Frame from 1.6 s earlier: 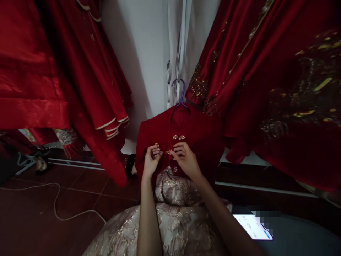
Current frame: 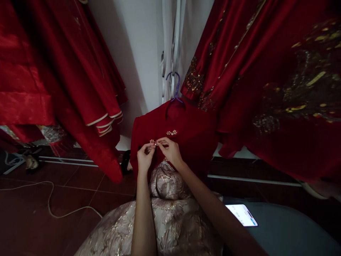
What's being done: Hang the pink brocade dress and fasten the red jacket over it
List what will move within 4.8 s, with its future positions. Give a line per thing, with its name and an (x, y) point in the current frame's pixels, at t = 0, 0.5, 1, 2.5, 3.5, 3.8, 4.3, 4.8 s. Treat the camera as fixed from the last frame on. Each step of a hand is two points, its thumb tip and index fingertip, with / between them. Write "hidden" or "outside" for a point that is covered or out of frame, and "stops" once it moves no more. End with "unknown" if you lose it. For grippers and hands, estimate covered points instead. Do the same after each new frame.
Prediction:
right hand: (160, 144)/(157, 142) (170, 158)/(168, 157) (167, 169)/(168, 164) (164, 163)/(166, 161) (164, 162)/(164, 160) (163, 162)/(163, 160) (175, 148)/(173, 146) (165, 164)/(165, 160)

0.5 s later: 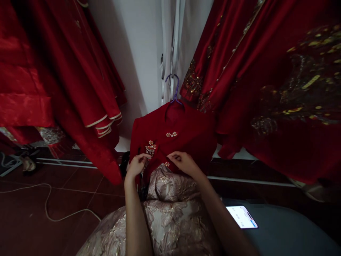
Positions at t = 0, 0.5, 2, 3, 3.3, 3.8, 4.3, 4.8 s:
right hand: (170, 159)/(167, 158) (166, 170)/(167, 165) (164, 164)/(165, 162) (163, 164)/(163, 161) (162, 164)/(162, 161) (174, 149)/(173, 148) (164, 166)/(164, 161) (164, 167)/(164, 162)

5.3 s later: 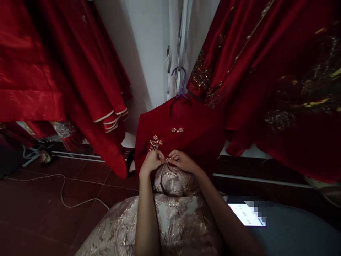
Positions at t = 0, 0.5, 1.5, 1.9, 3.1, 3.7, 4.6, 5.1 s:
red jacket with gold clasps: (179, 133) (179, 132) (181, 131) (182, 131) (187, 130) (189, 129) (190, 117) (183, 120)
left hand: (166, 161)/(165, 160) (167, 155)/(163, 151) (158, 141)/(158, 139) (160, 143)/(158, 141) (181, 131)/(180, 129) (180, 130)/(181, 130) (146, 117)/(144, 105) (143, 115)/(144, 117)
right hand: (169, 161)/(169, 158) (170, 160)/(171, 157) (173, 165)/(172, 161) (173, 168)/(172, 164) (173, 159)/(172, 157) (169, 154)/(168, 153) (191, 118)/(206, 115) (207, 125)/(216, 122)

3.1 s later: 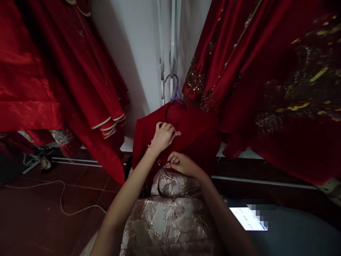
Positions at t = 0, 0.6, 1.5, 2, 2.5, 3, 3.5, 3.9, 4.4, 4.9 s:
red jacket with gold clasps: (177, 136) (178, 135) (181, 123) (175, 126) (141, 163) stops
pink brocade dress: (170, 212) (170, 212) (170, 212) (170, 212) (173, 196) (173, 193) (173, 192) (172, 195) (176, 195) (177, 197)
purple wire hanger: (175, 99) (175, 99) (175, 99) (175, 99) (176, 105) (176, 106) (175, 106) stops
left hand: (176, 135)/(176, 133) (175, 134)/(177, 134) (143, 122)/(140, 111) (140, 121)/(141, 122) (144, 160)/(147, 154) (151, 119)/(149, 115) (140, 125)/(141, 130) (150, 134)/(150, 139) (181, 141)/(178, 141) (174, 148)/(171, 148)
right hand: (170, 164)/(169, 161) (166, 158)/(165, 157) (186, 122)/(201, 119) (202, 128)/(210, 125) (209, 122)/(213, 124) (217, 115)/(217, 121) (228, 121)/(223, 123) (227, 134)/(223, 137) (227, 142)/(226, 143) (239, 141)/(234, 142)

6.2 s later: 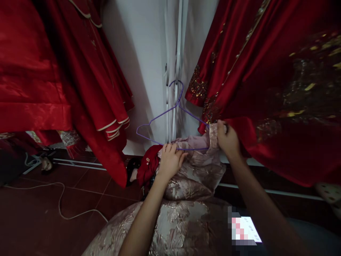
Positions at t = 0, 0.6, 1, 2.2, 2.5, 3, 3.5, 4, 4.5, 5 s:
red jacket with gold clasps: (149, 164) (149, 164) (149, 164) (149, 164) (149, 164) (149, 164) (149, 164) (144, 164) (146, 148) (152, 148)
pink brocade dress: (184, 203) (183, 202) (183, 202) (182, 198) (179, 200) stops
right hand: (220, 122)/(216, 126) (214, 125)/(210, 129) (205, 118)/(201, 123) (203, 117)/(203, 120) (203, 118)/(202, 120) (205, 117)/(204, 119) (203, 118)/(201, 120) (202, 118)/(201, 120) (202, 120)/(200, 121) (198, 115)/(195, 123)

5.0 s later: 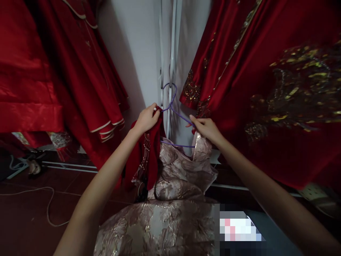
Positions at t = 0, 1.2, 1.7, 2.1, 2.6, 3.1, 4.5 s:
red jacket with gold clasps: (144, 151) (142, 147) (143, 149) (143, 150) (148, 144) (157, 134) (173, 135)
right hand: (191, 118)/(188, 126) (168, 130)/(165, 132) (167, 131)/(164, 133) (168, 135)/(165, 139) (171, 132)/(173, 126) (220, 122)/(214, 120) (179, 161)/(175, 160)

